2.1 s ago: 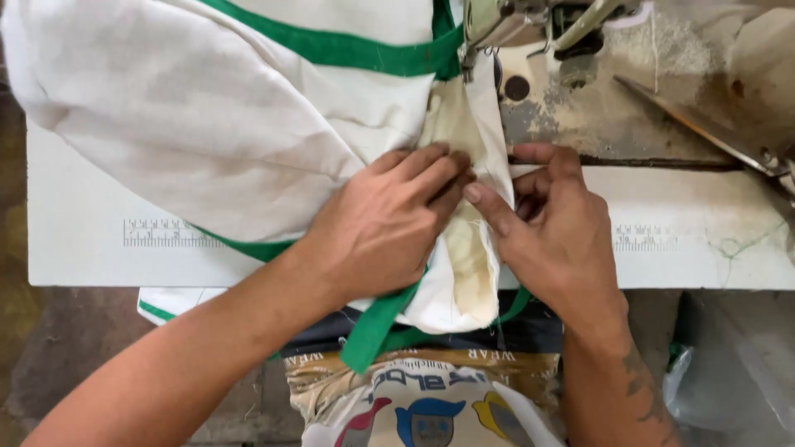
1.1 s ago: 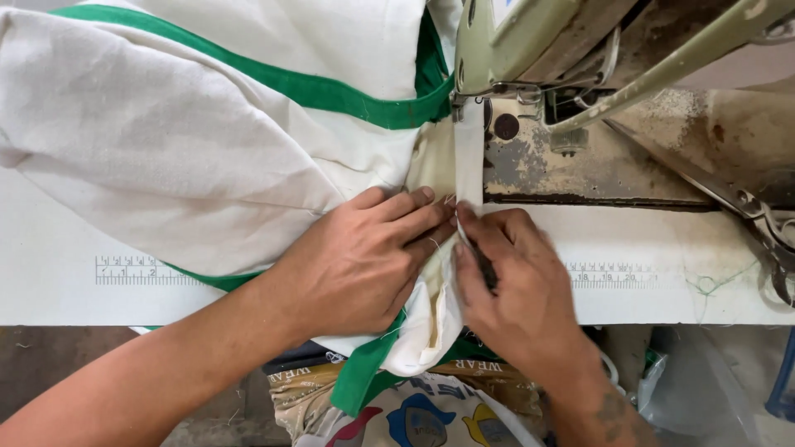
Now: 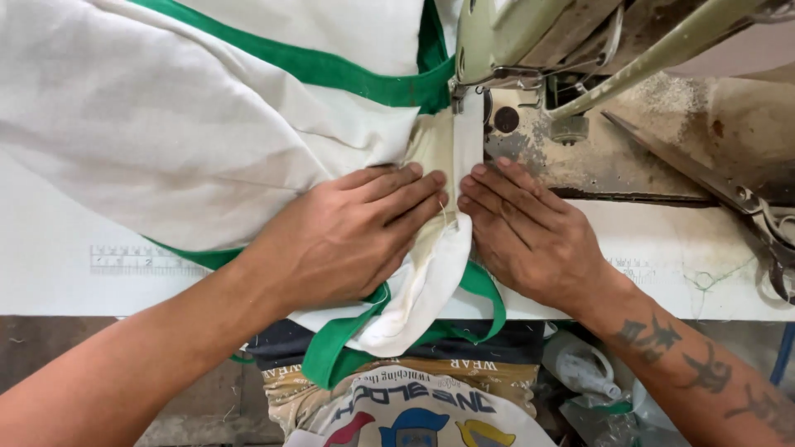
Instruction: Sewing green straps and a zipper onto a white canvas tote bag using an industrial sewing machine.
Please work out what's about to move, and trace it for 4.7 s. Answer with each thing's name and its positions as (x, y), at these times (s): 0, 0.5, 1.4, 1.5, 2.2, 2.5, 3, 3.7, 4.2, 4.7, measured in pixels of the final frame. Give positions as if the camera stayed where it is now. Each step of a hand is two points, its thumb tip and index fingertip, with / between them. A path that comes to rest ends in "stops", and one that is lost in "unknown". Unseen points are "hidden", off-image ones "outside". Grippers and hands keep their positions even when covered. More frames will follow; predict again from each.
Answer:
white canvas tote bag with green straps: (236, 137) (226, 123) (303, 204) (281, 250) (224, 213) (246, 199) (248, 211) (230, 214) (233, 214) (242, 200)
left hand: (419, 248)/(446, 195) (412, 239)/(452, 184) (412, 334)/(410, 333) (383, 359)/(376, 354) (401, 272)/(413, 224) (405, 246)/(371, 102) (364, 189)/(404, 151) (403, 205)/(384, 176) (429, 219)/(441, 169) (432, 229)/(432, 122)
right hand: (462, 227)/(460, 201) (461, 227)/(459, 200) (519, 220)/(506, 169) (522, 263)/(543, 222) (480, 263)/(519, 256) (474, 275)/(503, 286) (476, 286)/(485, 303) (488, 251)/(501, 251) (457, 273)/(456, 283) (456, 214)/(457, 157)

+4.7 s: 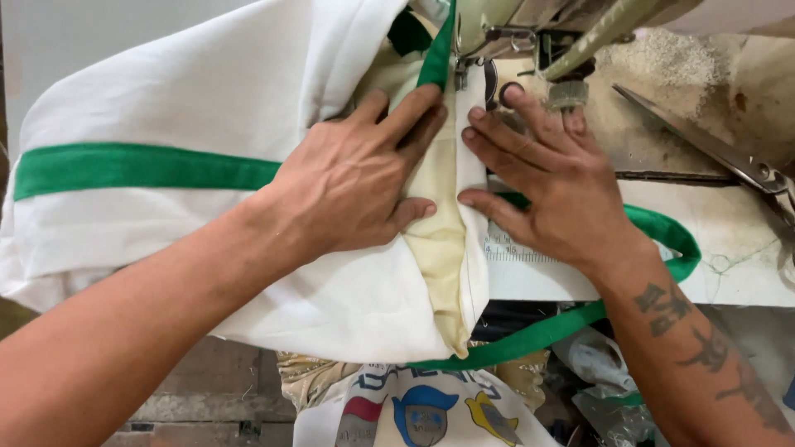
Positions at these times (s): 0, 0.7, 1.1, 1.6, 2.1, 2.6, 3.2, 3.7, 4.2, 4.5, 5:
white canvas tote bag with green straps: (248, 180) (238, 161) (233, 155) (232, 153) (241, 149) (249, 150) (237, 159) (253, 217) (241, 191) (265, 182) (277, 189)
large metal scissors: (752, 168) (752, 168) (752, 168) (748, 163) (671, 186) (634, 160) (733, 168) (746, 148) stops
left hand: (438, 210)/(437, 101) (420, 77)/(411, 75) (420, 81)/(430, 70) (437, 84)/(425, 89) (425, 90)/(422, 92) (424, 95)/(423, 102) (424, 341)/(429, 319) (477, 415)/(450, 411) (406, 148)/(392, 127) (422, 147)/(437, 138) (422, 154)/(444, 136)
right hand: (463, 195)/(464, 136) (448, 197)/(460, 123) (446, 200)/(454, 129) (626, 139)/(686, 125) (540, 146)/(580, 150) (489, 125)/(520, 116) (642, 115)/(650, 80) (474, 271)/(443, 240) (497, 292)/(480, 221) (458, 207)/(488, 198) (473, 208)/(475, 222)

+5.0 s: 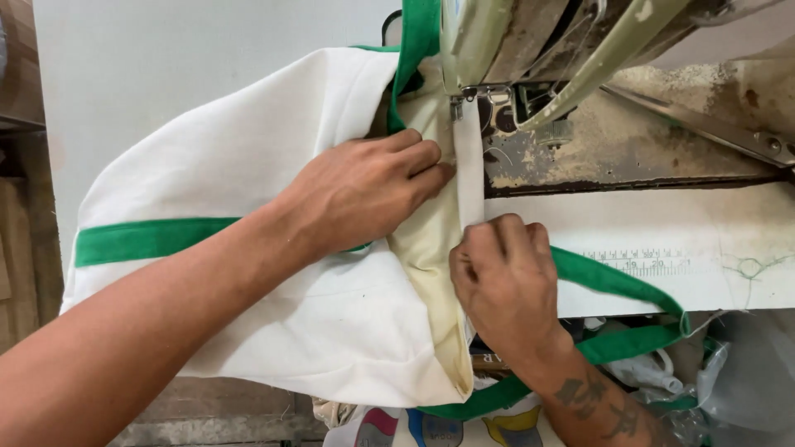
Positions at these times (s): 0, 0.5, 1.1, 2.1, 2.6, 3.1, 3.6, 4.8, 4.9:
white canvas tote bag with green straps: (286, 236) (288, 238) (282, 241) (276, 217) (308, 247) (302, 235) (311, 249) (303, 259) (319, 254)
left hand: (422, 188)/(442, 168) (415, 189)/(463, 154) (412, 204)/(458, 170) (439, 372)/(452, 341) (474, 418)/(458, 416) (433, 188)/(458, 158) (442, 259)/(466, 209) (439, 252)/(463, 233) (460, 260)/(452, 211)
right hand: (477, 237)/(480, 252) (490, 198)/(495, 168) (466, 217)/(463, 157) (616, 283)/(624, 234) (463, 270)/(499, 228) (492, 271)/(505, 268) (466, 284)/(495, 245) (481, 304)/(516, 285) (496, 303)/(525, 301)

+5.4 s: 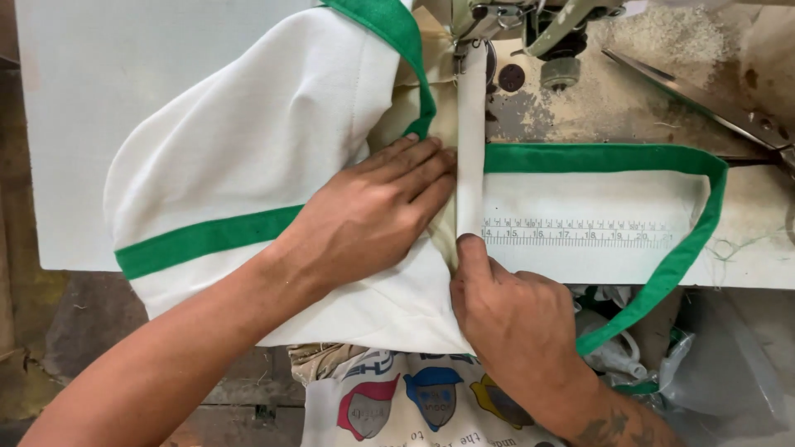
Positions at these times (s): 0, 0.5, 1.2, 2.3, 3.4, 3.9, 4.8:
white canvas tote bag with green straps: (298, 192) (308, 191) (296, 191) (296, 179) (337, 214) (336, 224) (320, 214)
left hand: (433, 202)/(455, 172) (447, 208)/(473, 160) (435, 216)/(465, 170) (283, 24)/(245, 5) (331, 115)/(278, 144) (352, 145)/(320, 170) (418, 180)/(404, 179)
right hand: (468, 268)/(472, 252) (481, 206)/(489, 149) (461, 224)/(462, 158) (463, 197)/(459, 128) (413, 123)/(417, 120) (462, 230)/(461, 218) (471, 231)/(521, 182)

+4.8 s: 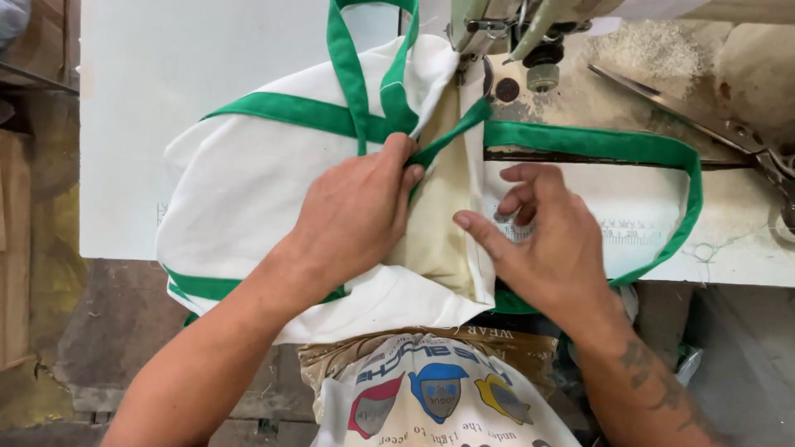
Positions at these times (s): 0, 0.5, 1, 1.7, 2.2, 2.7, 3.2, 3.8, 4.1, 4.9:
left hand: (418, 170)/(405, 170) (436, 167)/(418, 188) (459, 168)/(454, 176) (442, 182)/(461, 148) (442, 176)/(442, 166) (466, 154)/(438, 155) (459, 186)/(417, 159) (366, 199)/(378, 180) (438, 174)/(454, 155) (446, 178)/(453, 152)
right hand: (465, 215)/(510, 173) (502, 146)/(517, 110) (499, 169)/(505, 132) (489, 118)/(489, 114) (481, 106)/(486, 99) (494, 143)/(493, 120) (507, 130)/(504, 144) (583, 232)/(566, 245) (480, 116)/(495, 134) (463, 119)/(487, 108)

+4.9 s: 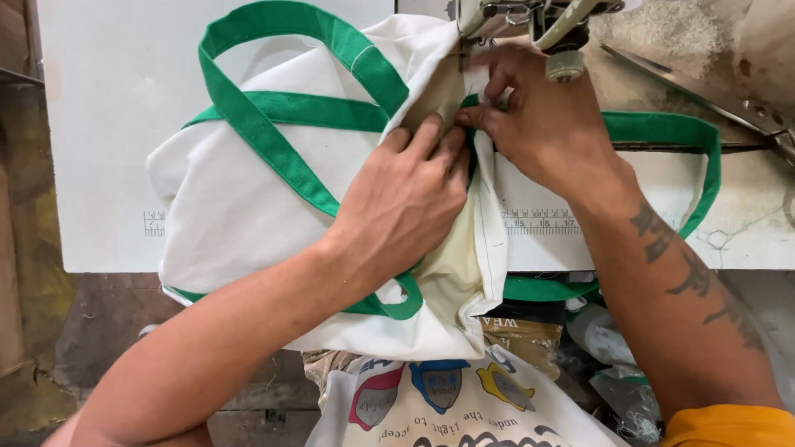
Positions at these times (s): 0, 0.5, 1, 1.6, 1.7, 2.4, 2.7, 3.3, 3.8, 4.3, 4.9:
white canvas tote bag with green straps: (323, 192) (329, 194) (327, 202) (322, 199) (322, 207) (317, 196) (318, 202) (325, 199) (324, 200) (327, 201) (321, 209)
left hand: (450, 175)/(455, 146) (464, 183)/(457, 147) (449, 162)/(458, 142) (450, 168)/(465, 136) (450, 171)/(463, 140) (451, 153)/(464, 126) (448, 162)/(459, 141) (445, 190)/(441, 178) (447, 210)/(442, 201) (457, 215)/(454, 176) (463, 167)/(454, 112)
right hand: (464, 108)/(489, 95) (499, 190)/(516, 202) (488, 194)/(505, 215) (483, 202)/(496, 204) (479, 204)/(492, 208) (475, 222)/(480, 214) (486, 224)/(490, 206) (476, 133)/(464, 101) (490, 130)/(481, 109) (484, 107)/(485, 117) (510, 110)/(500, 110)

